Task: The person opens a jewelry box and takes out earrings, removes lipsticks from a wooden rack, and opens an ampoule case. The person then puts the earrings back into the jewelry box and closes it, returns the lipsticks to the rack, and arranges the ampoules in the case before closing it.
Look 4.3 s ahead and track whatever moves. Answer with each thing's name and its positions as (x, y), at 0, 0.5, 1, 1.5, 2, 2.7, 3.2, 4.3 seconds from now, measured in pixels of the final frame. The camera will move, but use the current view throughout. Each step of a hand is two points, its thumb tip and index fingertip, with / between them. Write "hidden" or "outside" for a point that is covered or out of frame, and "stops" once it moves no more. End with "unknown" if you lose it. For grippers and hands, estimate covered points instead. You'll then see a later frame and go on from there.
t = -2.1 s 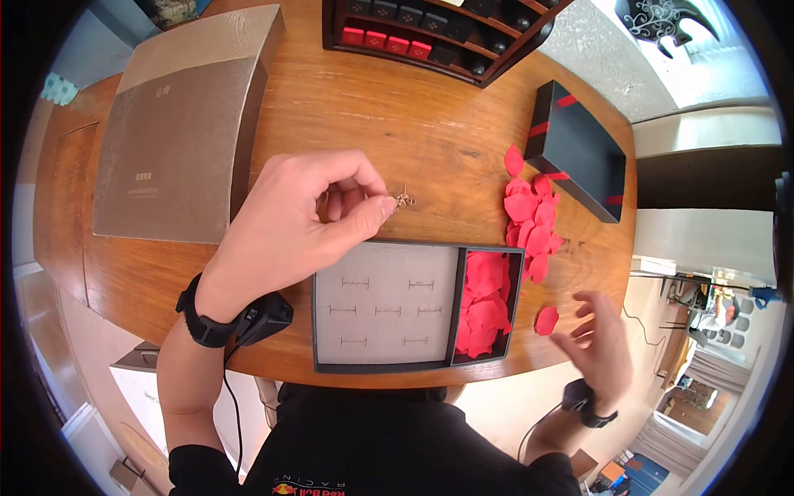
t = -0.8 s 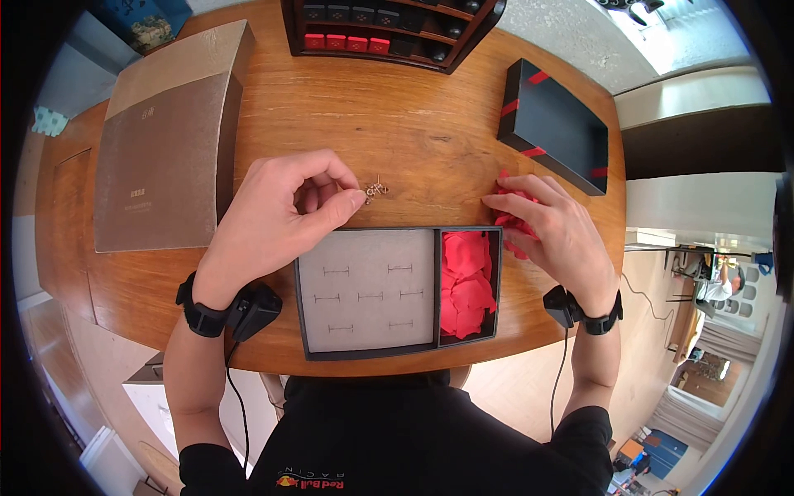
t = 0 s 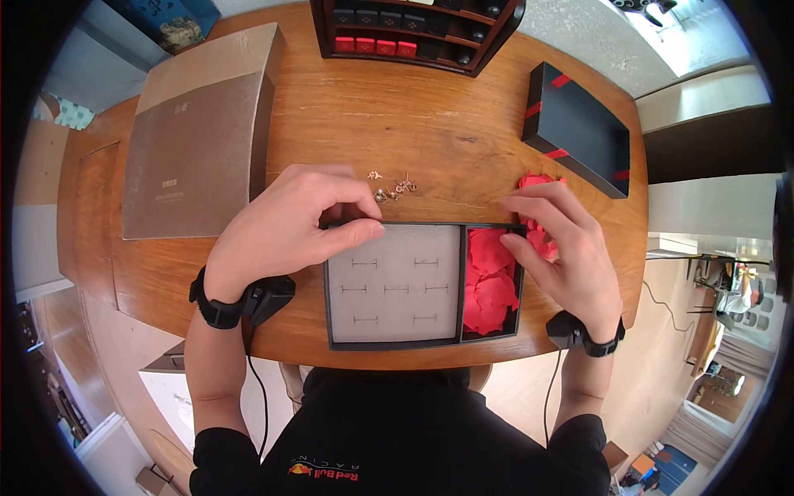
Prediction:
wooden lipstick rack: (412, 27) (412, 27) outside (411, 26) (407, 39) stops
red lipstick with silver band: hidden outside outside outside (365, 15) (369, 174) (346, 169) (374, 170)
red lipstick with silver band: hidden hidden outside outside (341, 28) (327, 178) (316, 161) (332, 197)
white lipstick: hidden (356, 51) (356, 51) (356, 51) (356, 51) (356, 51) (356, 51) (354, 73)
left hand: (377, 231)/(367, 223) (366, 241)/(357, 236) (392, 181)/(372, 173) (319, 80)/(306, 33) (319, 43)/outside (314, 211)/(330, 177) (317, 215)/(331, 197) (308, 112)/(325, 82)
right hand: (514, 243)/(511, 207) (524, 171)/(528, 131) outside (498, 22)/outside (499, 40)/outside (463, 1)/outside (490, 55)/outside (487, 53)/outside

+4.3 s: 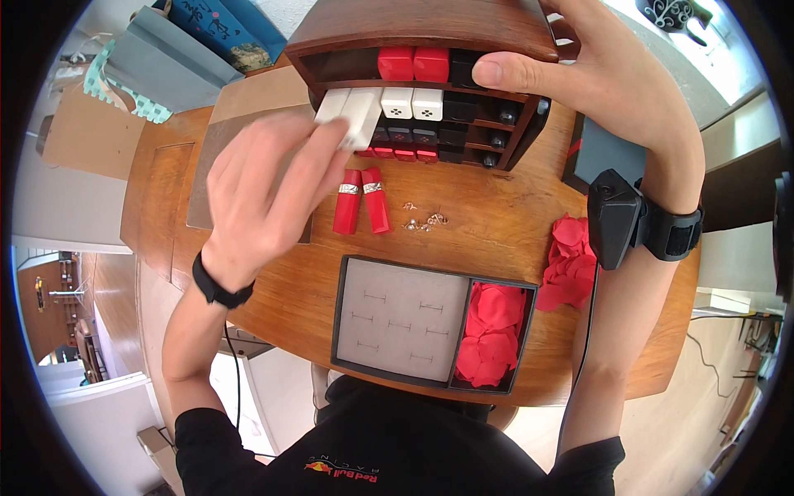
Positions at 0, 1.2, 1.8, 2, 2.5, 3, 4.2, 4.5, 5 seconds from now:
wooden lipstick rack: (424, 84) (422, 94) (422, 96) (427, 94) (430, 96) (422, 97) (429, 103) stops
white lipstick: (361, 119) (362, 191) (377, 190) stops
white lipstick: (333, 109) (331, 183) (333, 198) (333, 198) (333, 198) (333, 198) hidden hidden hidden
pair of black square lipsticks: (364, 130) (364, 130) (371, 131) (375, 131) (361, 154) (350, 191) (366, 240) stops
pair of red square lipsticks: (376, 153) (376, 153) (376, 153) (376, 153) (376, 153) (376, 153) (374, 155) (376, 153) (374, 171)
left hand: (329, 151)/(333, 128) (339, 235)/(346, 214) (361, 182)/(369, 151) (358, 155)/(368, 128) (339, 190)/(348, 167) (331, 233)/(342, 228) (376, 174)/(382, 153) (355, 185)/(370, 164) (359, 226)/(372, 213)
right hand: (439, 99)/(503, 4) (440, 102)/(505, 5) (438, 104)/(506, 6) (442, 102)/(510, 7) (442, 110)/(514, 14) (436, 108)/(511, 10) (534, 109)/(501, 16) (435, 116)/(516, 17) (415, 70)/(520, 15)

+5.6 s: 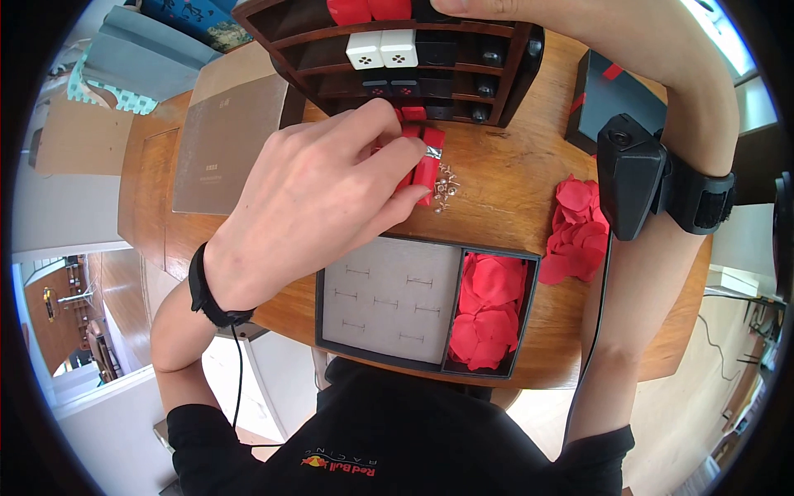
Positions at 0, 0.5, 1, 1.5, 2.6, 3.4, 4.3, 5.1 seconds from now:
red lipstick with silver band: (428, 165) (429, 169) (432, 160) (430, 140) (418, 160) stops
pair of red square lipsticks: (399, 149) (397, 149) (406, 159) (395, 160) (368, 152) stops
black patterned lipstick: hidden (444, 52) (444, 52) (444, 52) (444, 52) (444, 52) (419, 178) (393, 159)
left hand: (399, 188)/(407, 154) (388, 171)/(422, 152) (400, 198)/(415, 168) (405, 198)/(423, 160) (456, 197)/(462, 185) (450, 124)/(466, 99) (387, 214)/(389, 190) (284, 208)/(271, 191)
right hand: (395, 56)/outside (424, 68)/outside (410, 61)/outside (424, 9)/outside (401, 13)/outside outside outside outside

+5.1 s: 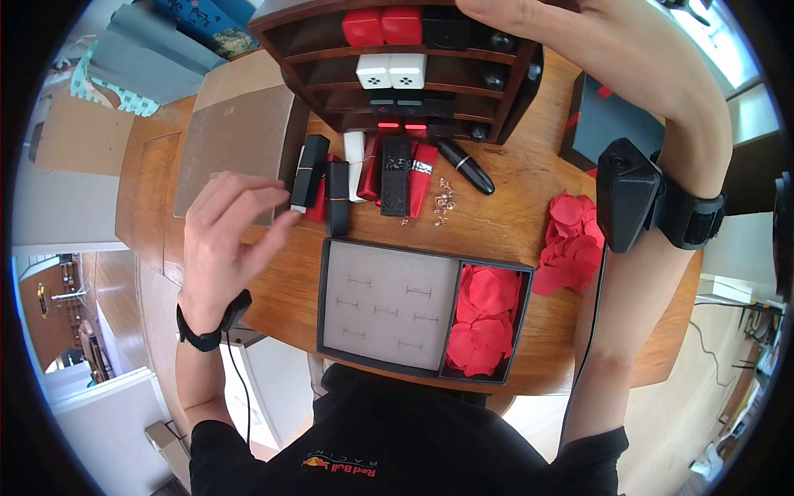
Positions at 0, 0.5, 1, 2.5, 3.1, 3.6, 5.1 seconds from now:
wooden lipstick rack: (403, 67) (432, 57) (440, 56) stops
brown ampoule case: (239, 136) (230, 144) (219, 164) (312, 190) (259, 204) stops
left hand: (289, 219)/(277, 201) (272, 231)/(273, 185) (239, 252)/(240, 238) (135, 222)/(142, 226) (216, 256)/(199, 236) (253, 271)/(220, 231) (205, 230)/(186, 230)
right hand: (413, 21)/outside outside (291, 310)/(279, 60) (273, 297)/(256, 242) (265, 198)/(249, 169) (253, 234)/(231, 227) (238, 236)/(206, 221)

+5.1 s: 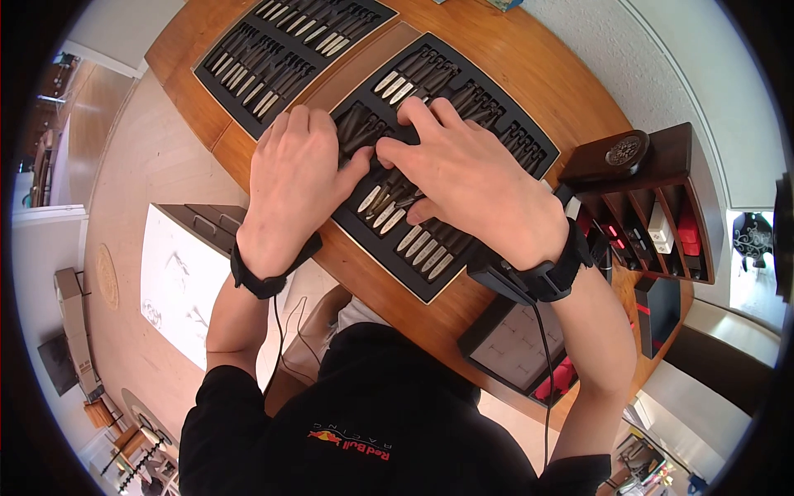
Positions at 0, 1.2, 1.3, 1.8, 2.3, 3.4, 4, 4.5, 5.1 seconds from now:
bunch of brown and silver ampoules: (382, 192) (382, 186) (383, 185) (376, 167) (382, 168) (413, 178) (418, 182) stops
left hand: (355, 154)/(325, 134) (361, 159)/(346, 147) (353, 160)/(341, 142) (351, 158)/(337, 123) (392, 226)/(378, 204) (424, 265)/(418, 236) (430, 261)/(418, 237) (433, 257)/(415, 244) (439, 263)/(428, 255)
right hand: (419, 200)/(395, 159) (421, 206)/(403, 164) (421, 207)/(402, 166) (420, 206)/(405, 173) (423, 215)/(411, 176) (461, 235)/(449, 208) (461, 237)/(448, 203) (474, 233)/(455, 209) (479, 235)/(456, 211)

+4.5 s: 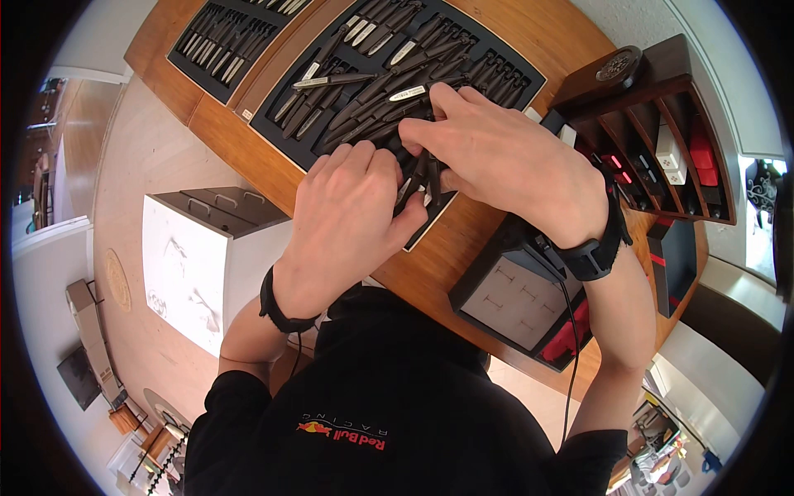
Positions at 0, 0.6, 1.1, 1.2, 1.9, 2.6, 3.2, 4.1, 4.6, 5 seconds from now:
brown ampoule case: (395, 104) (395, 104) (395, 104) (395, 104) (395, 104) (395, 104) (412, 88) (462, 98) stops
bunch of brown and silver ampoules: (387, 118) (392, 122) (396, 121) (395, 121) (404, 93) stops
left hand: (409, 198)/(387, 184) (416, 204)/(401, 194) (421, 210)/(399, 202) (422, 211)/(399, 201) (414, 206)/(405, 167) (549, 264)/(557, 254) (446, 197)/(442, 200) (565, 278)/(574, 261) (574, 247)/(586, 234) (574, 233)/(603, 210)
right hand: (453, 167)/(426, 140) (460, 170)/(430, 145) (455, 167)/(441, 147) (451, 166)/(439, 146) (483, 138)/(462, 111) (608, 296)/(617, 278) (602, 297)/(606, 287) (599, 297)/(604, 286) (605, 290)/(626, 264) (620, 246)/(622, 224)

